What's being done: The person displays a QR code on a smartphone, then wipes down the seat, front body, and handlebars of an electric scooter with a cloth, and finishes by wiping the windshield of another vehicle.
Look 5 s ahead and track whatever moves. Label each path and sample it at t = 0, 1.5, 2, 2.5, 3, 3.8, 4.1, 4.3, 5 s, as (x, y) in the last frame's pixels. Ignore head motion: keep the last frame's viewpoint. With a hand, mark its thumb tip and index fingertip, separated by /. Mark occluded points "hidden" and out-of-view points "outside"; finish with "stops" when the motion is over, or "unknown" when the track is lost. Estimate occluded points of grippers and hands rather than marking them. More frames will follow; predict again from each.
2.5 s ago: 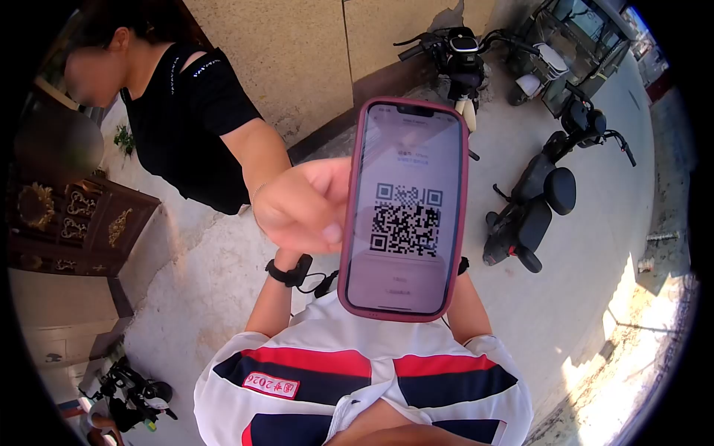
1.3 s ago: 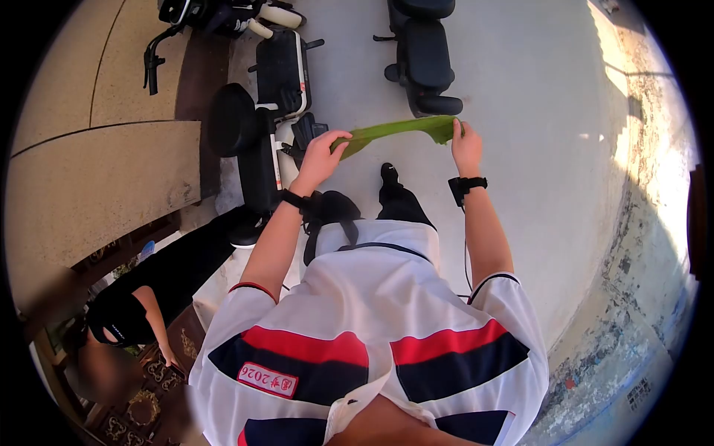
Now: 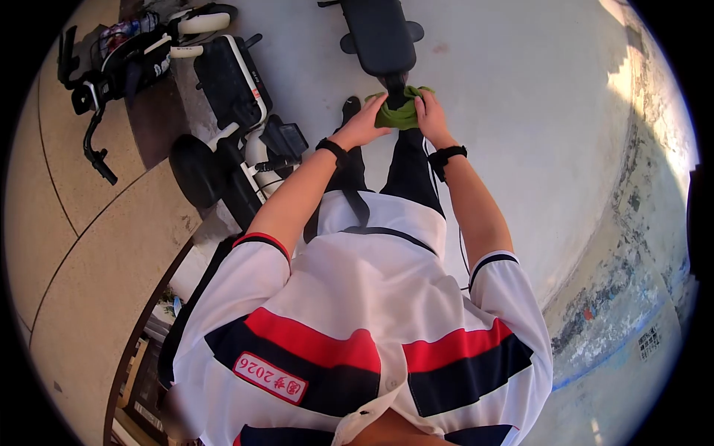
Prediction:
green cloth: (400, 114) (408, 104) (402, 110) (384, 112) (405, 121) (430, 109) (430, 108) (432, 107) outside
left hand: (389, 128)/(387, 93) (408, 107)/(397, 94) (394, 127)/(391, 105) (361, 124)/(353, 118) (365, 131)/(358, 128) (416, 119)/(406, 97) (406, 132)/(403, 129) (408, 135)/(405, 130) (424, 24)/(406, 26)
right hand: (416, 98)/(416, 90) (414, 95)/(417, 86) (404, 119)/(399, 100) (380, 111)/(383, 98) (423, 118)/(421, 99) (461, 105)/(462, 94) (461, 94)/(459, 83) (462, 88)/(455, 78) outside

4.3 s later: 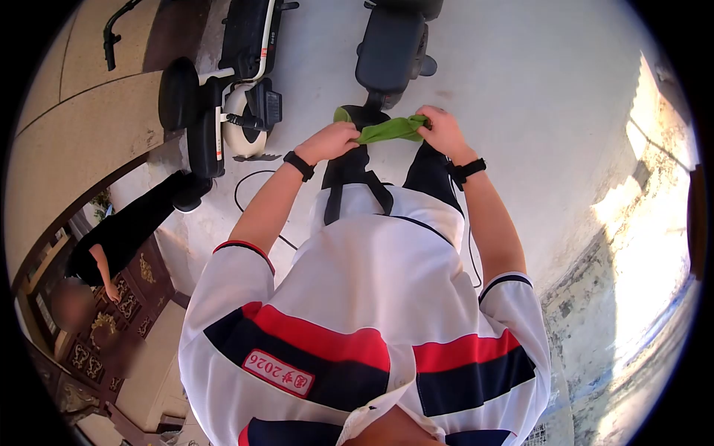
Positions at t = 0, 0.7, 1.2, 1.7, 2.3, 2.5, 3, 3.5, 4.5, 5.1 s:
green cloth: (387, 130) (461, 40) outside outside outside outside outside outside outside outside
left hand: (355, 146)/(356, 141) (412, 57)/(395, 52) outside outside outside/(364, 0) outside outside outside outside outside
right hand: (421, 127)/(420, 115) (502, 29)/(512, 33) outside outside outside outside outside outside outside outside

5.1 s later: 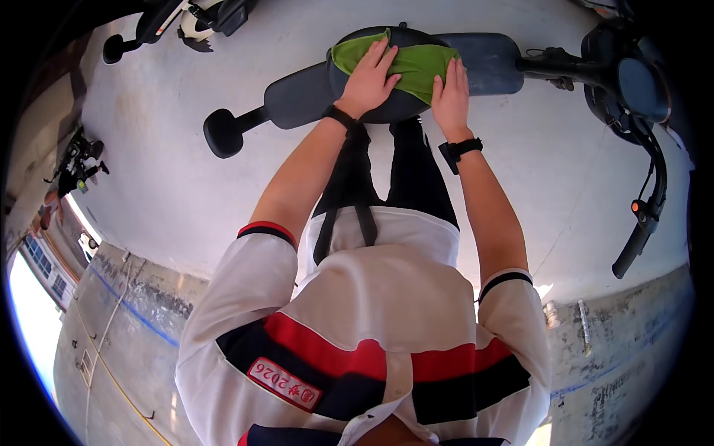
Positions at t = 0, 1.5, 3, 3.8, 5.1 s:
green cloth: (406, 65) (414, 95) (310, 102) (387, 68) (306, 91)
left hand: (399, 77)/(402, 53) (399, 97)/(399, 74) (300, 114)/(291, 101) (368, 45)/(366, 21) (288, 105)/(285, 96)
right hand: (434, 76)/(450, 58) (443, 101)/(461, 70) (334, 112)/(322, 93) (445, 77)/(437, 65) (333, 91)/(325, 79)

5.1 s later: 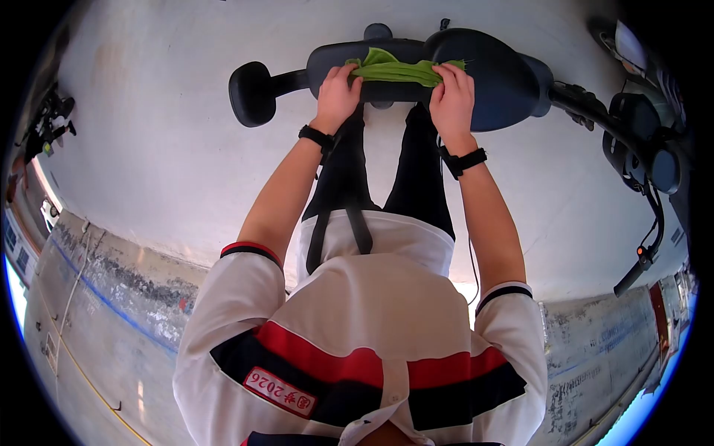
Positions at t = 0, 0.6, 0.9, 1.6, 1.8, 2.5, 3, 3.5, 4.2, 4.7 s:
green cloth: (395, 70) (352, 72) (360, 72) (406, 71) (402, 72) (331, 85) (378, 94) (361, 95) (245, 74) (246, 94)
left hand: (359, 78)/(354, 67) (326, 83)/(312, 59) (338, 80)/(326, 56) (409, 82)/(425, 68) (390, 75)/(406, 59) (321, 101)/(316, 92) (350, 116)/(350, 108) (322, 116)/(327, 111) (222, 87)/(225, 72) (231, 120)/(231, 110)
right hand: (436, 84)/(433, 68) (385, 98)/(387, 77) (382, 102)/(388, 78) (409, 111)/(411, 90) (405, 110)/(408, 87) (345, 111)/(335, 100) (406, 112)/(404, 95) (373, 102)/(378, 77) (263, 76)/(268, 63) (267, 105)/(268, 92)

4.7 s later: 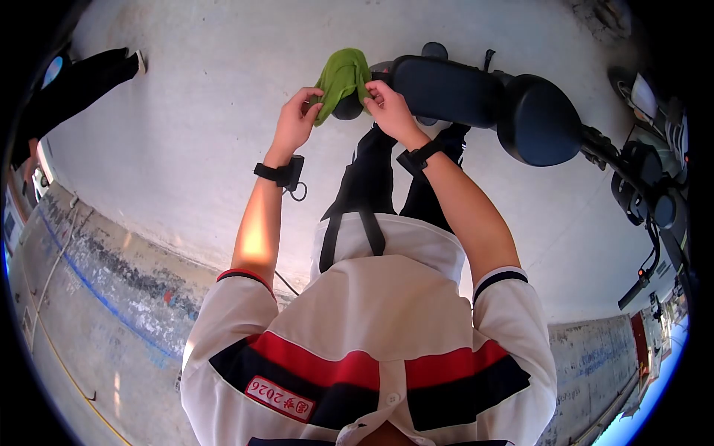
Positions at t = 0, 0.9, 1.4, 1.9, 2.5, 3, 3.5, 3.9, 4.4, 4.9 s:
green cloth: (343, 80) (341, 78) (342, 86) (352, 116) (532, 157) (568, 161) (558, 142) (556, 128) (527, 104) (551, 120)
left hand: (319, 104)/(321, 93) (340, 87)/(328, 60) (341, 99)/(326, 70) (340, 115)/(330, 109) (503, 140)/(491, 135) (551, 146)/(550, 140) (549, 123)/(541, 118) (550, 115)/(542, 110) (485, 84)/(474, 85) (533, 112)/(523, 107)
right hand: (364, 98)/(366, 85) (364, 73)/(363, 64) (362, 97)/(363, 86) (372, 141)/(376, 128) (555, 175)/(557, 173) (583, 172)/(585, 169) (571, 142)/(582, 142) (568, 122)/(581, 122) (532, 104)/(548, 83) (554, 126)/(567, 108)

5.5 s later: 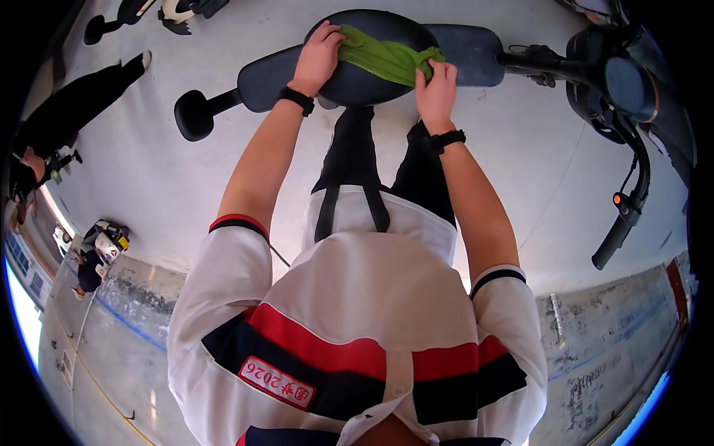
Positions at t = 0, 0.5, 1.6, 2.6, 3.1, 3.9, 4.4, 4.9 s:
green cloth: (385, 57) (353, 61) (434, 93) (587, 266) (607, 235) (625, 213) (631, 238) (632, 241)
left hand: (336, 43)/(342, 35) (312, 83)/(309, 75) (391, 114)/(386, 110) (540, 199)/(551, 192) (604, 226)/(615, 223) (648, 207)/(653, 193) (616, 242)/(629, 248) (622, 226)/(637, 237)
right hand: (418, 72)/(429, 60) (397, 64)/(399, 52) (469, 96)/(474, 90) (597, 305)/(598, 316) (632, 240)/(634, 233) (629, 216)/(644, 206) (622, 257)/(630, 256) (616, 262)/(632, 262)

